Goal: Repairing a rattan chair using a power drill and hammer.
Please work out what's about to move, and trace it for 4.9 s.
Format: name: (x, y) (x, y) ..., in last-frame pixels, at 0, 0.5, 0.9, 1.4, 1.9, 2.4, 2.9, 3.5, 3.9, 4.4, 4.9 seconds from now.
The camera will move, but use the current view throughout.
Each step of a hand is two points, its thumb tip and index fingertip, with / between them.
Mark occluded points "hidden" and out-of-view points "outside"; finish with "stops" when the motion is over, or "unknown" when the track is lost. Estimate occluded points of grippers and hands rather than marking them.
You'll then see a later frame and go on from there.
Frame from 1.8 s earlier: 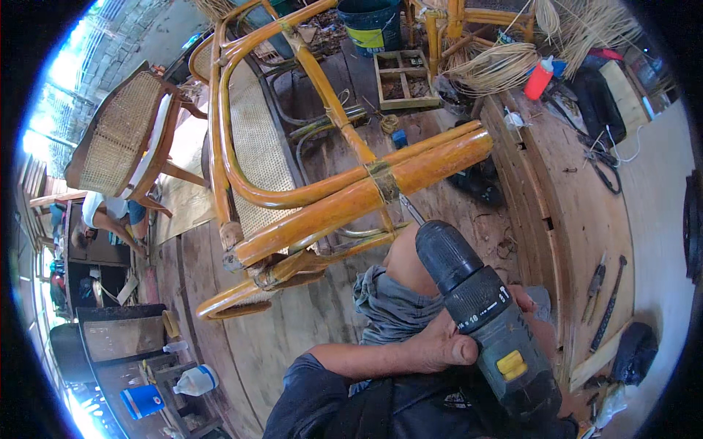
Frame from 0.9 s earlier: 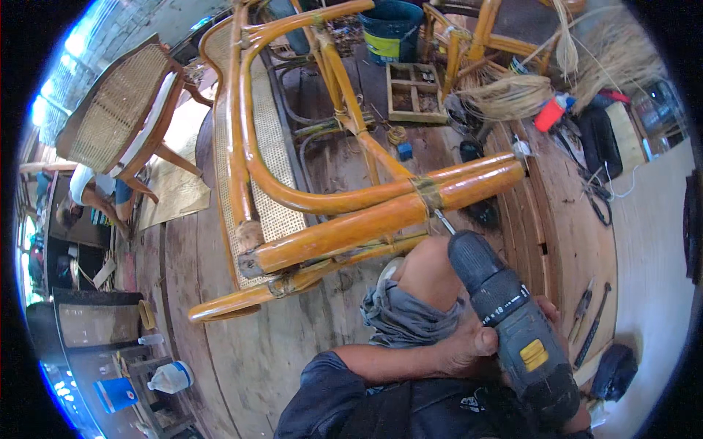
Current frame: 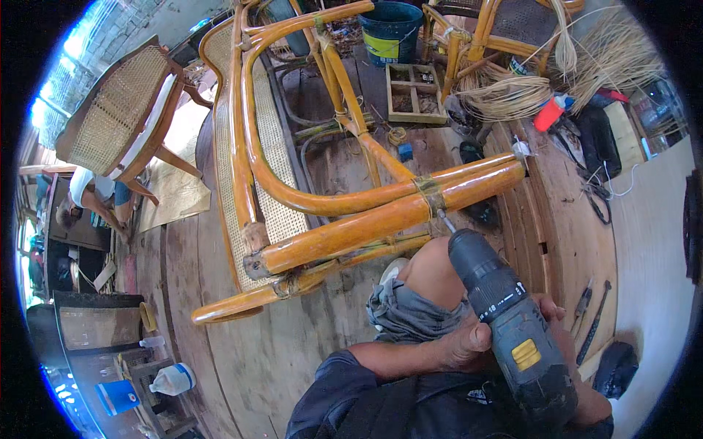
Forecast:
black and yellow cordless drill: (511, 324) (510, 324) (509, 324) (508, 325) (508, 325) (518, 323) (583, 291) (582, 252) (578, 249) (580, 243) (580, 243)
left hand: (472, 337)/(538, 301) (470, 339)/(543, 302) (469, 344)/(541, 306) (462, 344)/(538, 306) (461, 346)/(538, 310) (491, 349)/(553, 316) (533, 338)/(535, 326) (536, 225)/(531, 220) (535, 235)/(527, 232) (511, 307)/(511, 294) (498, 289)/(495, 277)
right hand: (514, 341)/(526, 315) (517, 344)/(533, 306) (513, 348)/(524, 312) (513, 347)/(523, 314) (516, 341)/(523, 318) (530, 327)/(532, 309) (570, 320)/(598, 297) (573, 266)/(592, 253) (570, 264)/(592, 251) (567, 247)/(570, 244) (469, 197)/(469, 200)

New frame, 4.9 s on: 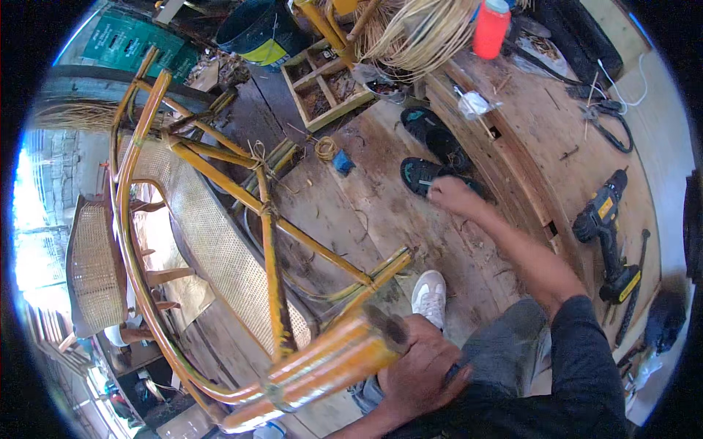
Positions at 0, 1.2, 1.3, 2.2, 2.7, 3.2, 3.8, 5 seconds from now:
round metal bowl of screws: (387, 81) (387, 81) (387, 81) (385, 84) (378, 84) (381, 92) (385, 125) (382, 127)
left hand: (466, 368)/(460, 356) (420, 333)/(411, 334) (413, 329)/(406, 332) (401, 340)/(394, 347) (412, 352)/(404, 357) (411, 350)/(406, 358) (423, 369)/(417, 377) (434, 386)/(430, 384)
right hand: (431, 195)/(436, 195) (419, 73)/(419, 71) (425, 76)/(427, 72) (396, 77)/(403, 71) (376, 92)/(387, 86) (390, 107)/(390, 104) (385, 160)/(383, 151) (392, 138)/(393, 146)

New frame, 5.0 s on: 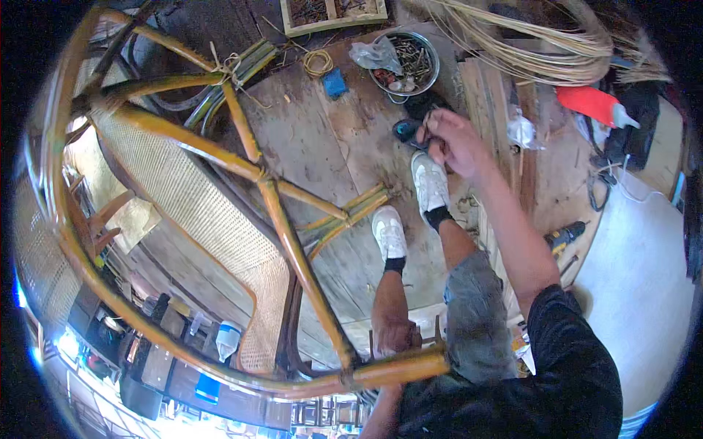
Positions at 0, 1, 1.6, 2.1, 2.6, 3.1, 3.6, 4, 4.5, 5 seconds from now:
black-handled hammer: hidden hidden (550, 284) (550, 284) (550, 284) (550, 284) (550, 284) (550, 284) (550, 284) (540, 320)
orange rattan chair: (214, 214) (214, 214) (243, 261) (220, 233) (198, 214) (194, 212) (213, 228) (192, 204) (188, 222) (194, 225)
long black screw: (423, 130) (367, 394) (424, 403) (417, 403) (378, 393) (373, 386) (367, 392) (367, 389) (366, 385) (366, 380)
left hand: (413, 332)/(409, 328) (385, 422)/(391, 413) (344, 370)/(336, 364) (338, 358)/(327, 349) (329, 390)/(318, 379) (331, 389)/(317, 378) (359, 383)/(363, 395) (344, 370)/(346, 382) (336, 385)/(337, 389) (354, 379)/(358, 392)
right hand: (433, 119)/(429, 126) (387, 409)/(367, 407) (421, 424)/(425, 399) (439, 419)/(433, 403) (392, 391)/(391, 394) (384, 381)/(383, 389) (368, 389)/(371, 399) (440, 342)/(452, 334) (555, 259)/(560, 257) (554, 322)/(554, 316)

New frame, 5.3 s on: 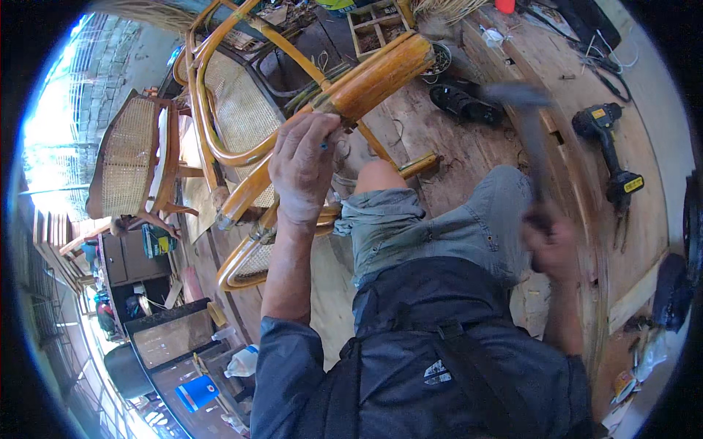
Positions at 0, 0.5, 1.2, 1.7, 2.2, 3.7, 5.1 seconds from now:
black and yellow cordless drill: (604, 140) (604, 140) (604, 140) (604, 140) (604, 140) (631, 180) (399, 356)
black-handled hammer: (534, 165) (462, 202) (494, 202) (458, 148) (652, 244) hidden (644, 251)
orange rattan chair: (269, 115) (239, 147) (240, 144) (244, 135) (288, 101) (239, 79) (224, 91)
left hand: (333, 131)/(333, 120) (344, 132)/(342, 113) (346, 130)/(342, 113) (342, 134)/(341, 116) (328, 129)/(326, 116) (296, 126)/(299, 114) (308, 205)/(376, 230)
right hand: (530, 232)/(533, 218) (466, 233)/(472, 206) (468, 231)/(475, 209) (480, 215)/(486, 201) (638, 259)/(639, 266) (628, 216)/(635, 196) (414, 387)/(426, 332)

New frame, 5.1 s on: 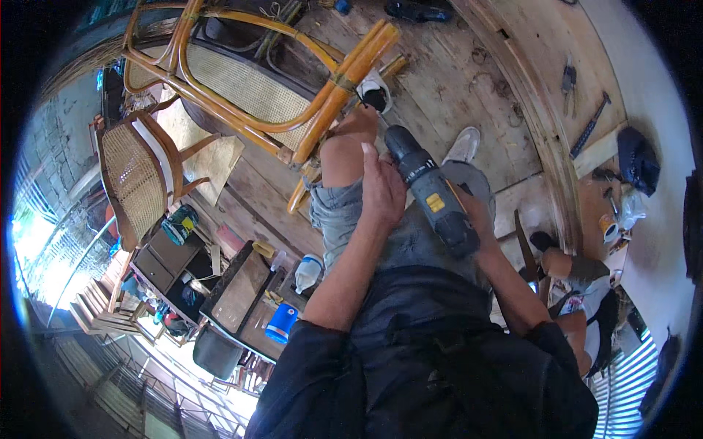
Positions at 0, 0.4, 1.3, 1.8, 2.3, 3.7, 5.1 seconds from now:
black and yellow cordless drill: (432, 195) (418, 192) (420, 191) (420, 189) (420, 188) stops
left hand: (365, 141)/(401, 142) (381, 142)/(414, 151) (384, 141)/(415, 151) (340, 104)/(369, 111) (358, 92)/(371, 95) stops
right hand: (443, 208)/(439, 182) (434, 201)/(426, 179) (427, 204)/(425, 177) (421, 209)/(427, 176) (421, 212)/(427, 176) (423, 208)/(428, 179) (423, 204)/(427, 174)

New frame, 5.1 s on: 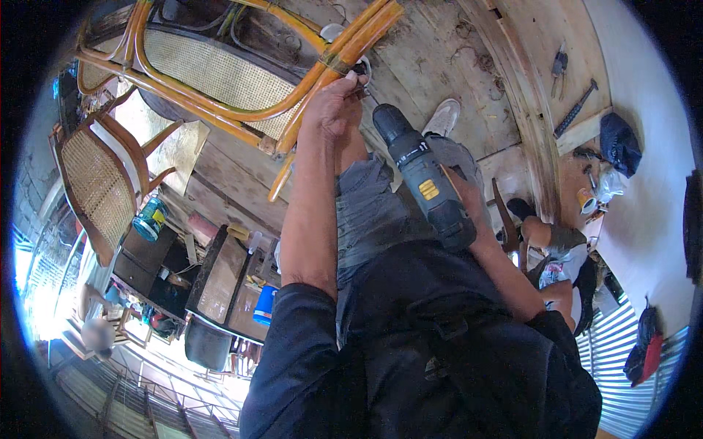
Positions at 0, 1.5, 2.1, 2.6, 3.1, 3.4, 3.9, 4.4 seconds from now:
left hand: (349, 75)/(355, 72) (400, 143)/(437, 154) (389, 144)/(440, 160) (408, 152)/(443, 163) (401, 148)/(441, 163) (402, 145)/(439, 162) (402, 145)/(440, 160) (395, 139)/(438, 155)
right hand: (430, 199)/(432, 167) (434, 194)/(434, 164) (434, 181)/(431, 160) (439, 186)/(435, 167) (437, 189)/(432, 162) (438, 185)/(431, 164) (437, 181)/(435, 156) (435, 177)/(434, 160)

